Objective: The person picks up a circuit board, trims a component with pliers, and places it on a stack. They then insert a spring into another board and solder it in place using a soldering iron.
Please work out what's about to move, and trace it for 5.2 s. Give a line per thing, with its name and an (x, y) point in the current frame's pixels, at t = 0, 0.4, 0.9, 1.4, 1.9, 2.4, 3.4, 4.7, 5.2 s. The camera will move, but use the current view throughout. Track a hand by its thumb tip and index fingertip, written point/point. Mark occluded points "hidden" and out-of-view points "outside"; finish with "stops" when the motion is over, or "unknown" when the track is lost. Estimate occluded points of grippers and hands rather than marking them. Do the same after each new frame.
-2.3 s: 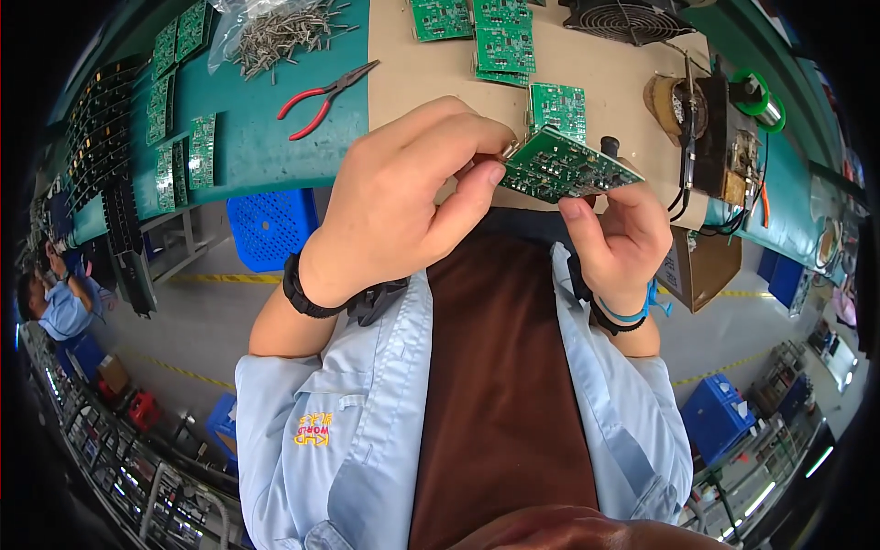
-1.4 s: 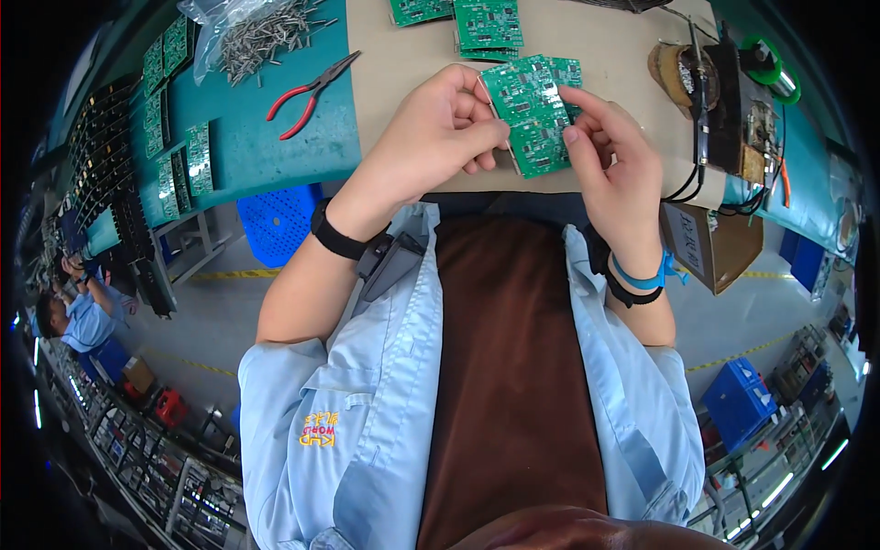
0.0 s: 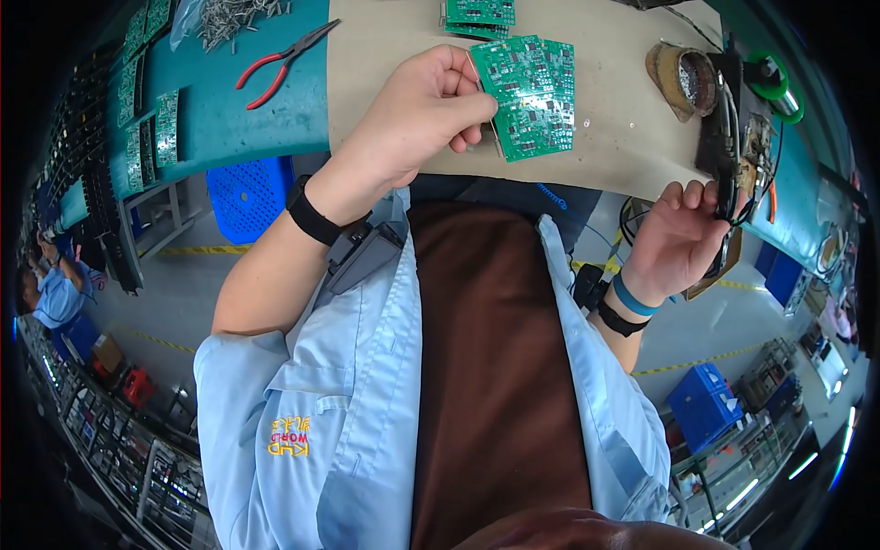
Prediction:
green circuit board: (517, 98) (517, 98) (516, 96) (514, 97) (513, 97) (513, 97) (509, 99) (485, 93) (491, 91)
black soldering iron: (727, 148) (671, 205) (600, 211) (592, 206) (588, 206) (588, 205) (610, 202) (722, 134) (701, 116)
right hand: (731, 243)/(739, 202) (669, 267)/(700, 217) (581, 243)/(622, 208) (576, 240)/(611, 204) (578, 242)/(609, 205) (577, 244)/(608, 204) (586, 248)/(632, 214) (719, 165)/(716, 130) (641, 120)/(630, 93)

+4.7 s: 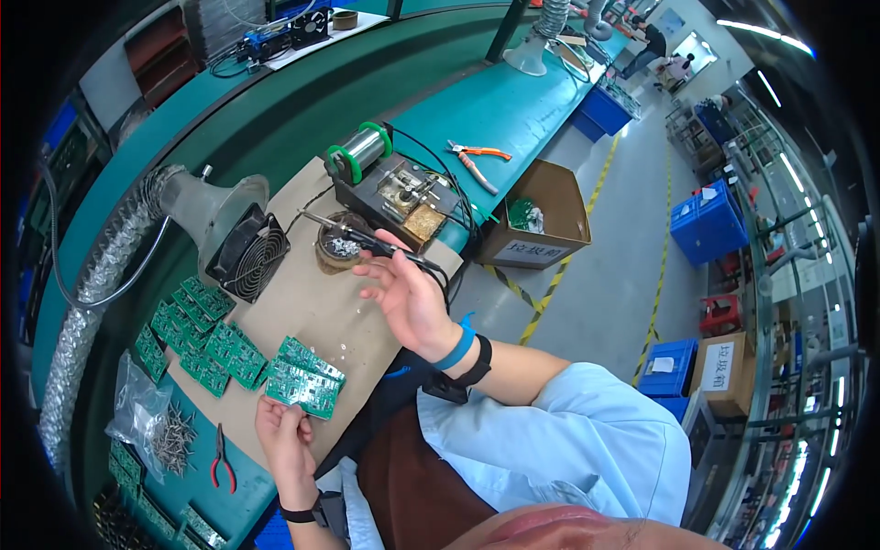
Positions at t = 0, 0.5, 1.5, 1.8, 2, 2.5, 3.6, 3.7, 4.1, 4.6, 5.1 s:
green circuit board: (303, 389) (303, 386) (328, 388) (354, 396) (357, 401) (349, 398) (312, 391) (289, 410) (164, 510) (170, 488) (165, 494)
black soldering iron: (374, 242) (360, 253) stops
left hand: (296, 404)/(287, 393) (287, 404)/(283, 401) (307, 433)/(286, 417) (329, 445)/(301, 436) (329, 447)/(305, 440) (313, 441)/(294, 431) (300, 432)/(295, 424) (281, 439)/(277, 433) (162, 522)/(161, 515) (161, 500)/(161, 499) (240, 471)/(227, 455)
right hand: (400, 250)/(381, 234) (355, 302)/(337, 298) (354, 389)/(339, 371) (349, 394)/(346, 378) (352, 396)/(345, 382) (347, 393)/(340, 382) (348, 397)/(328, 378) (349, 387)/(328, 368) (351, 339)/(339, 326) (365, 336)/(353, 323) (342, 380)/(306, 340)

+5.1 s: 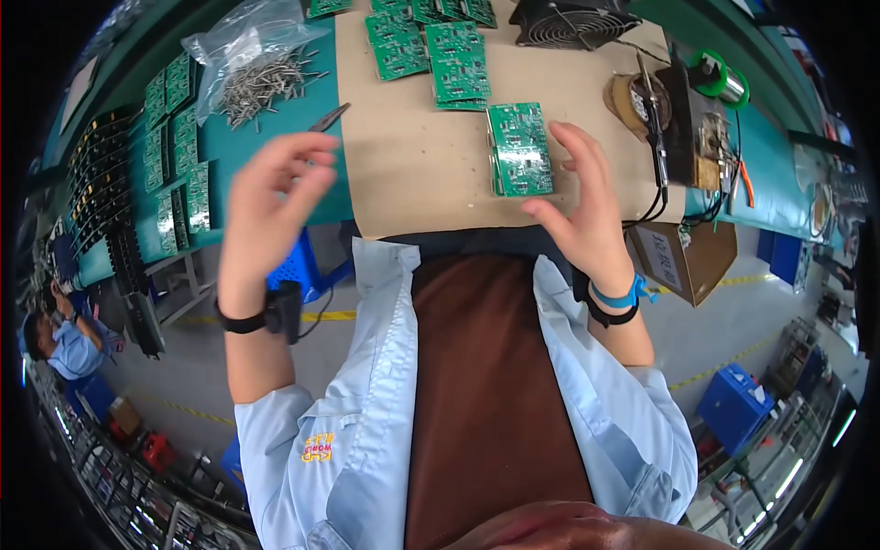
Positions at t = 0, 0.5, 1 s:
left hand: (320, 174)/(322, 145) (495, 193)/(497, 132) (488, 189)/(487, 131)
right hand: (535, 193)/(557, 130) (519, 203)/(546, 140) (523, 198)/(545, 147)

